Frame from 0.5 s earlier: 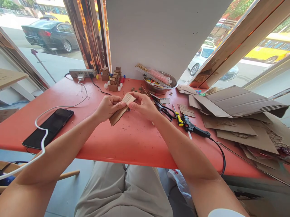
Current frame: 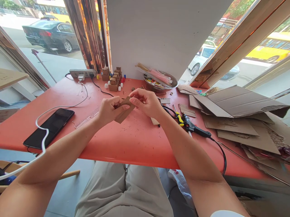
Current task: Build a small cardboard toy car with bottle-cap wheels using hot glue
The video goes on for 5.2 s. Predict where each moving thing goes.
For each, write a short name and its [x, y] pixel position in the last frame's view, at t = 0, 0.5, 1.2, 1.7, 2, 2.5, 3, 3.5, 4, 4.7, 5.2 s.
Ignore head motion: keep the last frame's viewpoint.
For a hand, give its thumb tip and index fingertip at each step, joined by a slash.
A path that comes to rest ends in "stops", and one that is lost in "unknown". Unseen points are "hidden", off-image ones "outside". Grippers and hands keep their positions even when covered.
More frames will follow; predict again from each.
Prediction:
folded brown cardboard strip: [125, 110] [128, 115] [128, 110] [128, 113] [129, 114] [128, 109] [125, 108] [124, 105] [137, 89] [129, 98] [126, 102]
left hand: [131, 105]/[117, 110] [132, 108]/[116, 112] [132, 102]/[136, 111] [137, 108]/[131, 114] [139, 109]/[132, 117] [134, 105]/[132, 112] [132, 100]/[130, 106] [124, 90]/[128, 100] [127, 96]/[132, 103] [121, 111]/[121, 98] [123, 112]/[124, 101]
right hand: [125, 98]/[128, 101] [126, 95]/[133, 106] [131, 95]/[133, 103] [122, 99]/[130, 103] [123, 99]/[139, 106] [129, 95]/[140, 104] [130, 92]/[132, 100] [128, 101]/[117, 95] [131, 93]/[128, 97] [129, 97]/[120, 96] [127, 102]/[117, 103]

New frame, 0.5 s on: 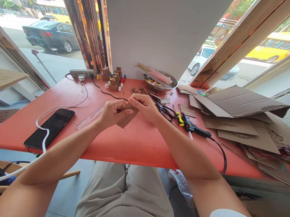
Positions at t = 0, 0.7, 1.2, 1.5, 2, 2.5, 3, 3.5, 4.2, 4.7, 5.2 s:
folded brown cardboard strip: [128, 115] [128, 110] [129, 113] [129, 114] [128, 109] [125, 108] [124, 105] [137, 89] [129, 98] [126, 102] [126, 103]
left hand: [133, 108]/[116, 112] [133, 102]/[136, 111] [137, 108]/[132, 114] [139, 109]/[132, 117] [135, 105]/[132, 112] [132, 100]/[130, 106] [124, 90]/[128, 100] [128, 96]/[133, 103] [121, 111]/[121, 98] [123, 112]/[124, 101] [122, 112]/[124, 101]
right hand: [126, 95]/[133, 106] [131, 95]/[134, 103] [123, 99]/[130, 103] [123, 99]/[139, 106] [130, 95]/[140, 104] [130, 92]/[132, 100] [128, 101]/[117, 95] [131, 93]/[128, 97] [129, 97]/[120, 96] [127, 102]/[117, 103] [127, 101]/[119, 103]

